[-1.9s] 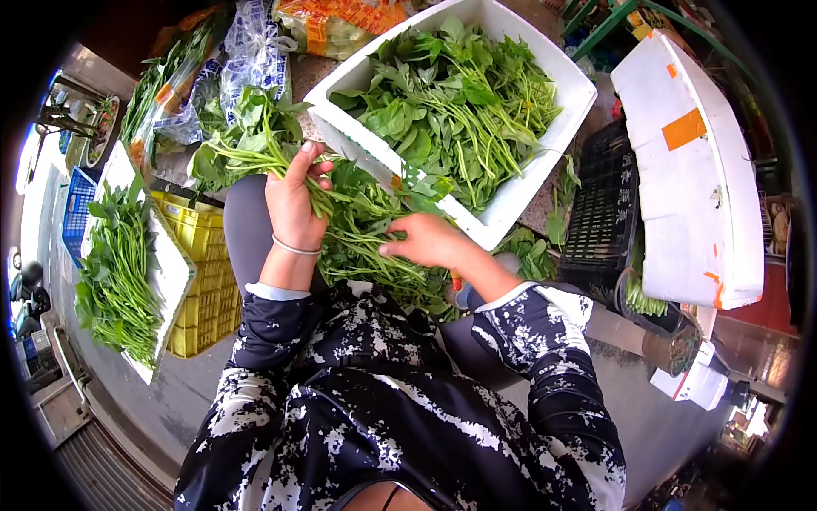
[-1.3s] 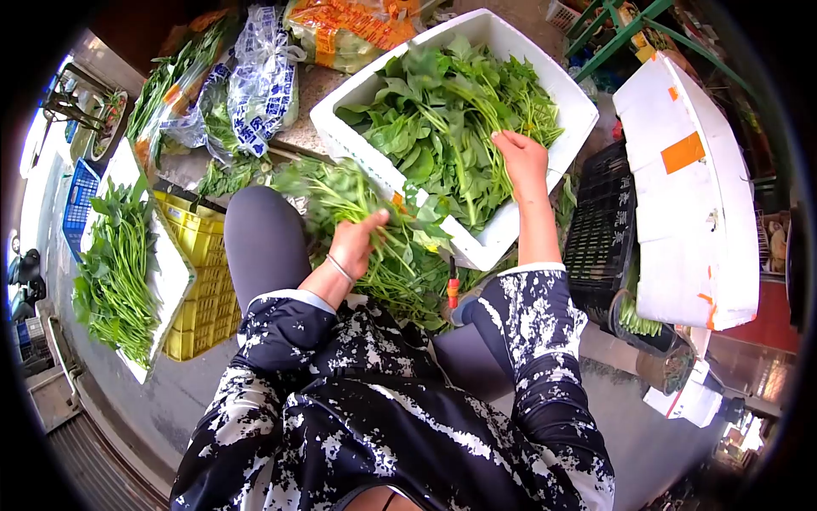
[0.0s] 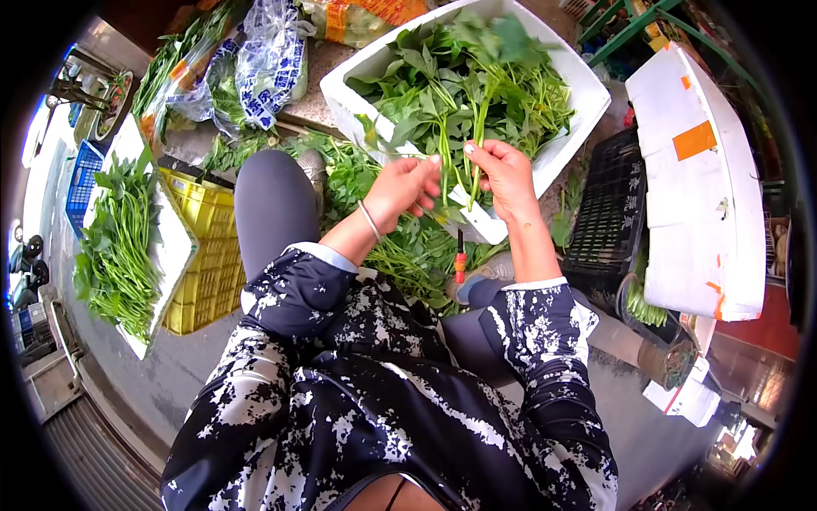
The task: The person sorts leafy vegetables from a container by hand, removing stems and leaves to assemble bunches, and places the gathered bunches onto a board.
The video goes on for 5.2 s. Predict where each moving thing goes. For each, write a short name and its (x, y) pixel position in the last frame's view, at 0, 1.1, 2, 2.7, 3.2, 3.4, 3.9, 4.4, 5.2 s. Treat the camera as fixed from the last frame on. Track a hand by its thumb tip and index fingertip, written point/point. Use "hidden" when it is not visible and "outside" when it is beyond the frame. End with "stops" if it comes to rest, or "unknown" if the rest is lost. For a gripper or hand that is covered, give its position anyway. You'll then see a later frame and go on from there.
bunch of leafy green stems: (440, 128) (383, 153) (343, 138) (335, 93) (344, 90) (343, 92) (356, 92) (302, 96) (348, 88)
left hand: (438, 161)/(435, 179) (414, 168)/(422, 175) (370, 153)/(381, 167) (355, 96)/(369, 97) (374, 104)/(385, 103) (380, 104)/(393, 109) (391, 117)/(381, 119) (342, 101)/(343, 105) (393, 112)/(386, 111)
right hand: (470, 147)/(469, 150) (434, 176)/(443, 174) (465, 150)/(454, 162) (481, 146)/(489, 148) (489, 127)/(475, 119) (446, 138)/(446, 128) (394, 145)/(401, 142) (463, 137)/(469, 142) (438, 162)/(445, 155)

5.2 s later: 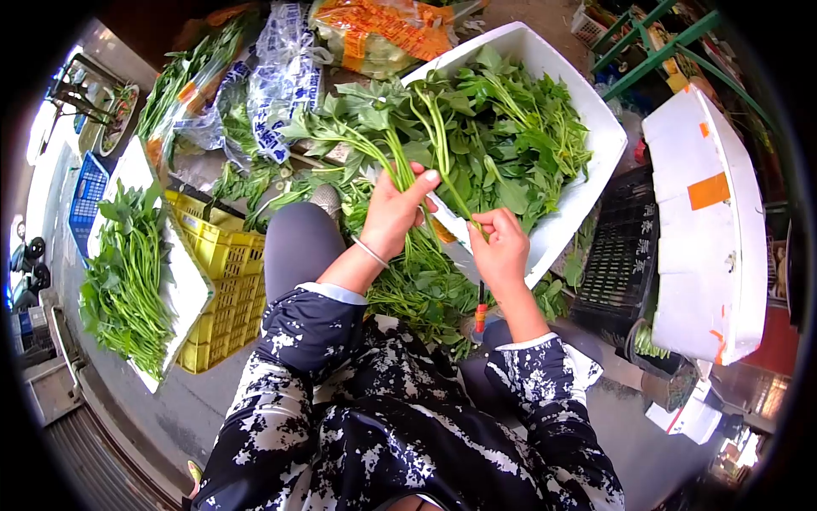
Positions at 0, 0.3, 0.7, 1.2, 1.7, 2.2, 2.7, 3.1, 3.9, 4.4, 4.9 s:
bunch of leafy green stems: (380, 143) (397, 138) (437, 154) (452, 182) (421, 183) (433, 163) (438, 163) (447, 168) (450, 176) (327, 141) (315, 134)
left hand: (431, 175)/(421, 171) (443, 187)/(425, 172) (459, 221)/(451, 203) (459, 239)/(449, 219) (437, 212)/(434, 200) (434, 214)/(428, 204) (442, 216)/(436, 207) (449, 223)/(443, 214) (455, 222)/(453, 214) (342, 153)/(350, 157) (332, 142)/(341, 150)
right hand: (471, 226)/(479, 220) (461, 238)/(466, 231) (471, 220)/(473, 219) (518, 192)/(520, 181) (501, 204)/(503, 198) (494, 220)/(496, 208) (490, 229)/(490, 207) (533, 215)/(530, 209) (464, 215)/(473, 216) (438, 311)/(433, 296) (522, 126)/(543, 117)

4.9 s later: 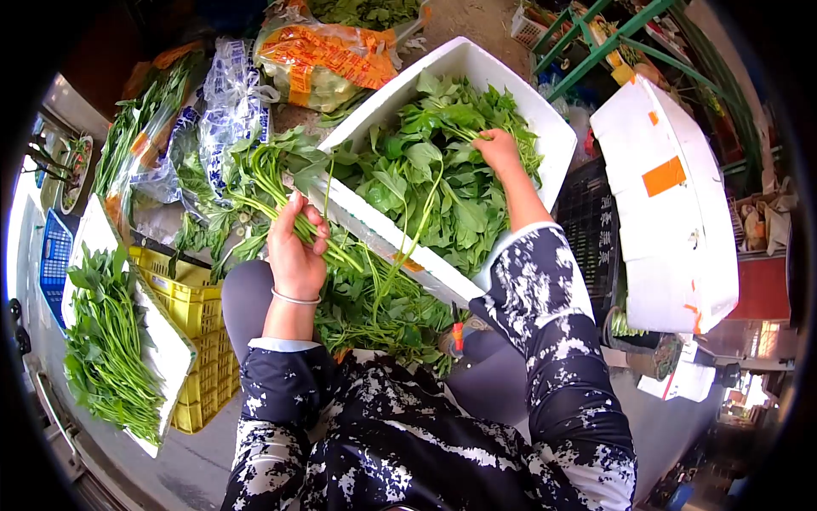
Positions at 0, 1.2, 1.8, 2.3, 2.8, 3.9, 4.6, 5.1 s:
bunch of leafy green stems: (274, 189) (268, 196) (292, 191) (283, 204) (277, 190) (302, 198) (309, 191) (325, 204)
broad-leafed green sprigs: hidden hidden (580, 156) (434, 236) (397, 247) (397, 247) hidden hidden
handful of long leafy stalks: hidden hidden hidden hidden hidden (576, 157) (521, 179) (392, 201)
left hand: (293, 195)/(302, 202) (270, 199)/(280, 201) (296, 197)/(304, 199) (289, 205)/(296, 208) (280, 200)/(287, 201) (309, 199)/(314, 201) (357, 208)/(350, 208) (379, 222)/(361, 214)
right hand: (472, 145)/(492, 132) (500, 186)/(505, 152) (559, 185)/(556, 176) (458, 288)/(460, 255) (482, 166)/(497, 154) (555, 178)/(545, 167) (507, 214)/(486, 204) (430, 228)/(414, 227)

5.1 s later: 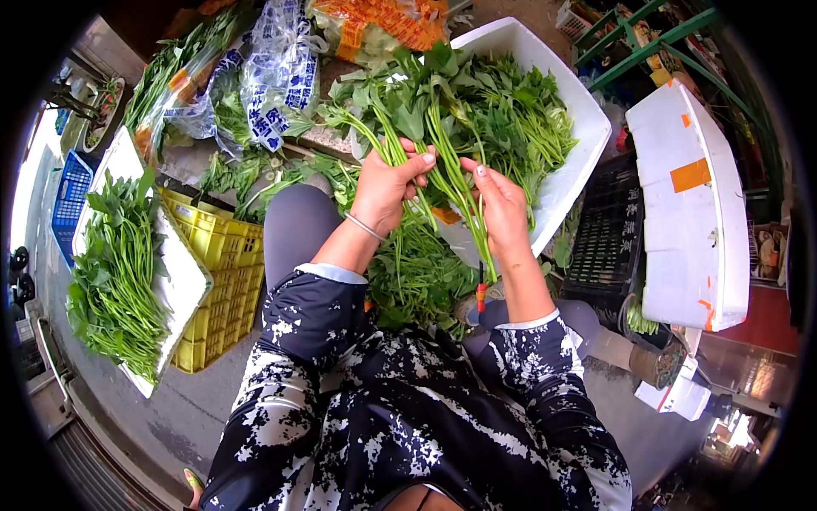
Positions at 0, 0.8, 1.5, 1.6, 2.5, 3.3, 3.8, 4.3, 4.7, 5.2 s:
bunch of leafy green stems: (380, 134) (388, 136) (400, 142) (406, 139) (372, 145) (378, 144) (371, 140) (408, 139) (403, 130) (397, 136)
handful of long leafy stalks: (444, 143) (472, 145) hidden hidden hidden hidden hidden hidden hidden hidden
left hand: (432, 157)/(414, 149) (435, 158)/(415, 150) (439, 166)/(429, 157) (443, 172)/(432, 157) (415, 161)/(405, 154) (419, 172)/(412, 160) (418, 164)/(411, 154) (422, 177)/(433, 164) (418, 170)/(421, 166) (414, 166)/(415, 164)
right hand: (478, 172)/(461, 172) (481, 188)/(476, 184) (447, 192)/(454, 180) (436, 194)/(454, 174) (468, 287)/(458, 289) (416, 233)/(424, 222) (438, 221)/(431, 220) (443, 203)/(440, 193) (426, 194)/(430, 177) (467, 178)/(469, 178)

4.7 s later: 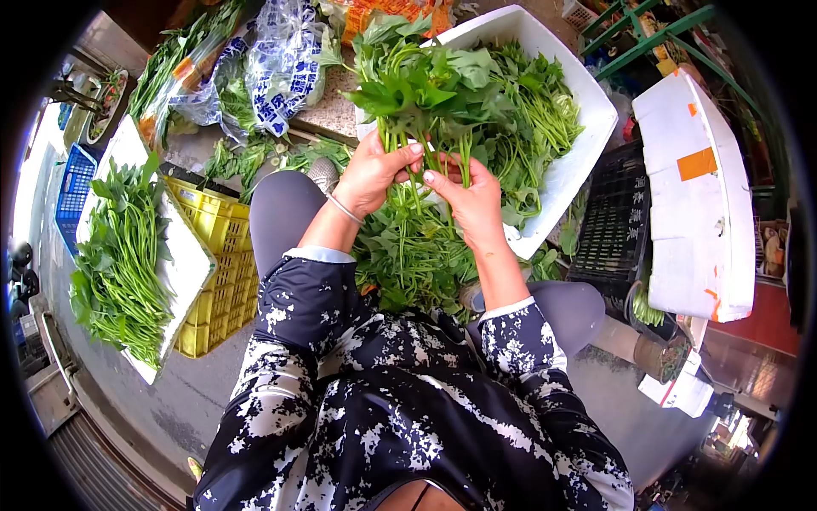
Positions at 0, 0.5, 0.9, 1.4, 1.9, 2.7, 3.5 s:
bunch of leafy green stems: (408, 109) (403, 114) (406, 114) (418, 126) (416, 132) (407, 133) (360, 129)
left hand: (423, 147)/(427, 144) (420, 143)/(421, 142) (426, 149)/(426, 145) (436, 155)/(433, 155) (418, 144)/(422, 151) (414, 136)/(415, 142) (404, 135)/(387, 139)
right hand: (431, 172)/(436, 155) (473, 156)/(475, 157) (548, 135)/(578, 130) (491, 115)/(497, 110) (458, 179)/(457, 171) (436, 194)/(432, 196) (519, 178)/(513, 167)

